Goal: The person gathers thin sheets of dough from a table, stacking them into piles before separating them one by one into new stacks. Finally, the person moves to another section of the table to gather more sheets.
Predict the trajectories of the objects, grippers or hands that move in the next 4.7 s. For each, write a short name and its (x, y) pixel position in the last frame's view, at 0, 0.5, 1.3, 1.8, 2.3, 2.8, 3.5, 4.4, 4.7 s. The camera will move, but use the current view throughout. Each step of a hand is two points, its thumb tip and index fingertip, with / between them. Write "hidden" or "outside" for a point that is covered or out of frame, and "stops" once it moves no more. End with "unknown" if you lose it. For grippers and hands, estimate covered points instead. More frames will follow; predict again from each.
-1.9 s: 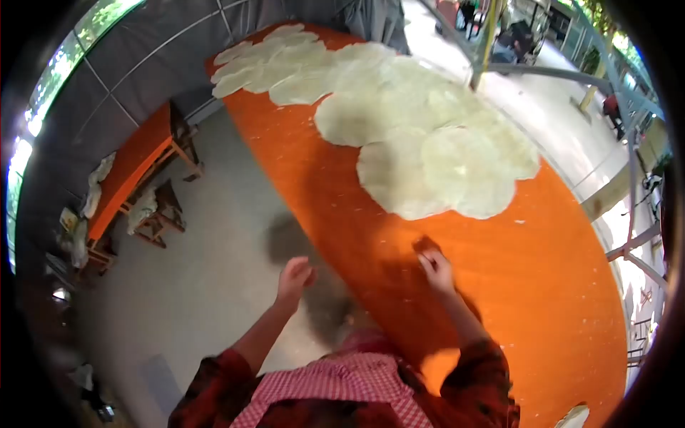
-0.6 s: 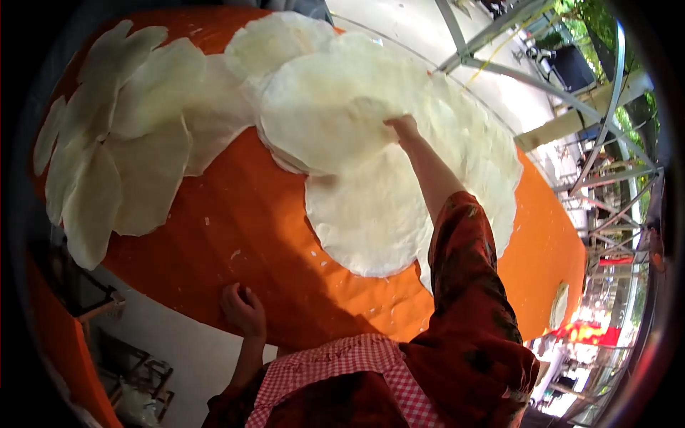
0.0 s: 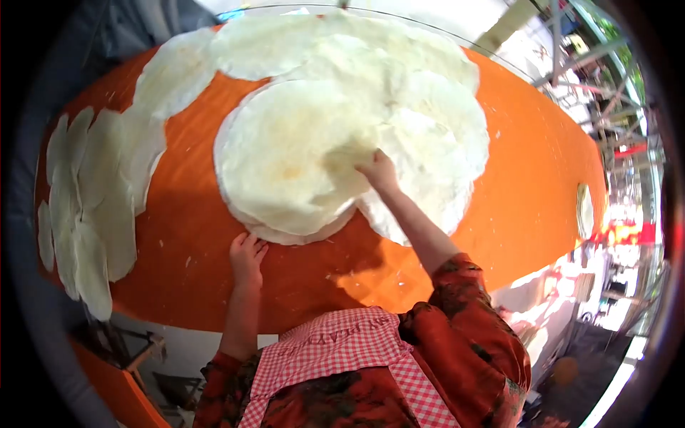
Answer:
large stack of thin dough sheets: (293, 160) (444, 172) (500, 195) (495, 159) stops
thin round pale dough sheet: (262, 46) (262, 46) (262, 46) (260, 45) (335, 64) (362, 67) (419, 103) hidden hidden
thin dough sheet with browned spots: (177, 73) (177, 73) (177, 73) (177, 73) (177, 73) (178, 73) (358, 28) (421, 127) (425, 126)
small pile of thin dough sheets: (334, 87) (334, 87) (334, 87) (334, 87) (334, 87) (348, 112) (399, 135) (426, 142) (430, 138)
left hand: (253, 231)/(253, 229) (371, 242)/(364, 232) (358, 185)/(352, 173) (259, 80)/(264, 62) (350, 88)/(349, 83) (200, 86)/(200, 78) (407, 43)/(411, 36) (366, 159)/(360, 151) (366, 157)/(360, 148)
right hand: (360, 166)/(368, 162) (465, 177)/(461, 168) (536, 218)/(535, 211) (420, 107)/(422, 101) (393, 95)/(389, 94) (409, 45)/(408, 45) (461, 65)/(454, 63) (479, 110)/(480, 107) (481, 111)/(478, 110)

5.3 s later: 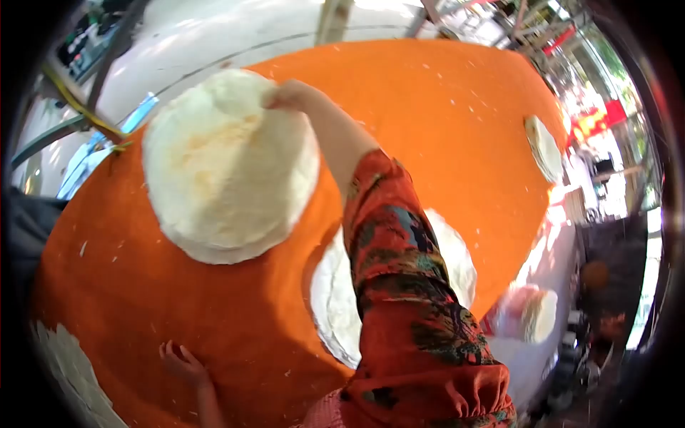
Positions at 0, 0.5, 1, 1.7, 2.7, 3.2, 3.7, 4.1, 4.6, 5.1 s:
large stack of thin dough sheets: (342, 294) (342, 294) (393, 279) (381, 267) (449, 236) (455, 241) (447, 244) (449, 240) (432, 233) (435, 231)
thin dough sheet with browned spots: (230, 163) (319, 256) (418, 312) (485, 299) (506, 255) (516, 253) (560, 239) (540, 230) (535, 140) (513, 205)
small pile of thin dough sheets: (228, 182) (298, 254) (404, 297) hidden hidden hidden hidden hidden hidden hidden
left hand: (181, 344)/(170, 340) (184, 346)/(172, 343) (249, 377)/(241, 376) (374, 365)/(362, 362) (439, 292)/(427, 288) (501, 307)/(498, 305) (489, 295)/(479, 298) (491, 273)/(478, 276) (472, 266)/(454, 273) (470, 260)/(455, 262)
right hand: (268, 106)/(274, 102) (382, 145)/(367, 127) (456, 319)/(454, 305) (495, 265)/(479, 264) (514, 299)/(507, 299) (511, 266)/(503, 261) (570, 205)/(562, 201) (548, 196)/(541, 197) (566, 93)/(561, 93) (517, 167)/(510, 172)

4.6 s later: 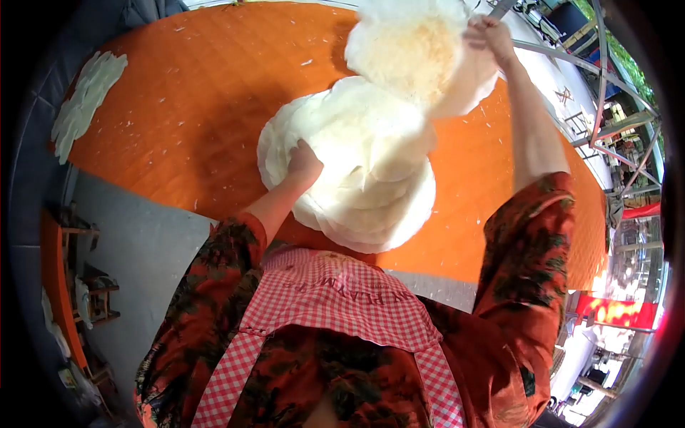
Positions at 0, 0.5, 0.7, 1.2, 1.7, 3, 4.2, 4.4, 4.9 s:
large stack of thin dough sheets: (349, 171) (343, 168) (343, 165) (340, 164) (345, 161) (333, 163) stops
thin dough sheet with browned spots: (417, 53) (379, 111) (430, 31) (392, 96) (476, 8) (398, 107) (345, 139) (349, 139) (356, 142)
left hand: (321, 162)/(300, 145) (324, 155)/(312, 146) (320, 150)/(318, 147) (323, 132)/(317, 124) (327, 133)/(322, 124) (289, 141)/(284, 137) (301, 170)/(293, 150) (301, 165)/(288, 145) (297, 136)/(302, 142)
right hand: (472, 20)/(468, 22) (405, 87)/(399, 91) (498, 15)/(489, 10) (432, 102)/(425, 96) (522, 43)/(515, 35) (419, 87)/(417, 85) (320, 174)/(320, 166) (323, 173)/(324, 165) (329, 170)/(331, 167)

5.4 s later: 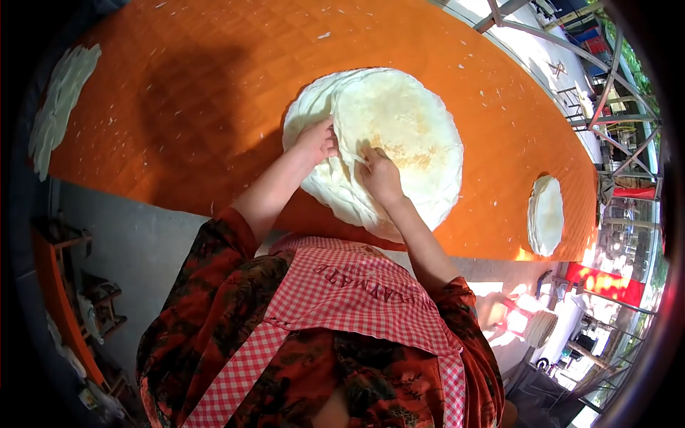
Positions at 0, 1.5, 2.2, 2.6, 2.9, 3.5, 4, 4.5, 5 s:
thin dough sheet with browned spots: (396, 131) (503, 110) (528, 55) (406, 126) (394, 126) (425, 113) (397, 140) stops
left hand: (332, 118)/(339, 122) (342, 137)/(346, 130) (350, 136)/(351, 134) (358, 156)/(357, 150) (370, 162)/(368, 157) (376, 146)/(378, 147) (339, 124)/(367, 130) (349, 135)/(362, 139) (361, 151)/(359, 144)
right hand: (364, 164)/(363, 155) (518, 88)/(514, 81) (519, 81)/(516, 77) (423, 142)/(417, 134) (381, 169)/(386, 162) (463, 110)/(459, 107) (402, 201)/(398, 184) (378, 165)/(381, 151) (380, 159)/(382, 155)

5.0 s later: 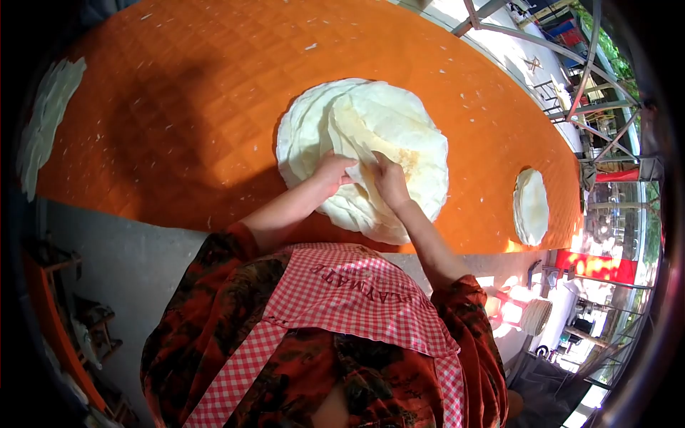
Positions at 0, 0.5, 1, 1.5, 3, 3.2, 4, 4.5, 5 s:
large stack of thin dough sheets: (358, 160) (349, 163) (359, 161) (359, 160) (329, 148) stops
thin dough sheet with browned spots: (390, 144) (430, 115) (399, 143) (393, 142) (483, 136) (498, 186) (489, 214) (488, 210) (490, 208)
left hand: (355, 159)/(351, 152) (345, 152)/(346, 150) (343, 147)/(347, 149) (350, 152)/(358, 152) (406, 159)/(430, 159) (450, 173)/(451, 168) (471, 214)/(467, 209) stops
right hand: (374, 165)/(375, 161) (400, 150)/(395, 138) (359, 168)/(367, 155) (354, 156)/(364, 156) (559, 112)/(548, 104) (545, 196)/(540, 190) (511, 228)/(519, 224) (481, 234)/(481, 226) (494, 225)/(492, 223)

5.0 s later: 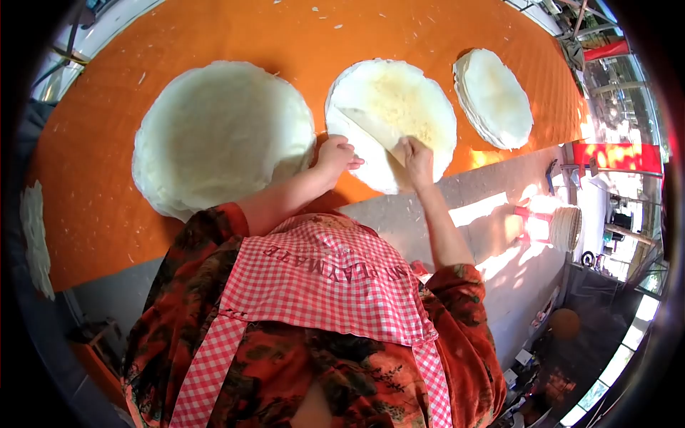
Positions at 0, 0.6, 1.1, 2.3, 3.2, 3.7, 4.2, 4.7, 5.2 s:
large stack of thin dough sheets: (223, 139) (223, 139) (223, 139) (223, 139) (223, 139) (223, 139) (223, 139) (231, 138) (234, 150)
thin round white dough sheet: (219, 136) (219, 136) (219, 136) (219, 136) (219, 136) (219, 136) (219, 136) (215, 133) (237, 107)
left hand: (353, 150)/(349, 143) (360, 158)/(358, 163) (337, 136)/(331, 134) (346, 88)/(338, 78) (346, 80)/(341, 77) (283, 183)/(278, 173) (163, 212)/(161, 201) (169, 199)/(166, 195) (198, 183)/(197, 178)
right hand: (405, 141)/(404, 140) (421, 123)/(418, 130) (410, 163)/(410, 158) (430, 168)/(432, 163) (443, 161)/(451, 152) (424, 145)/(435, 131) (190, 208)/(182, 195) (207, 179)/(205, 173) (234, 52)/(238, 56)

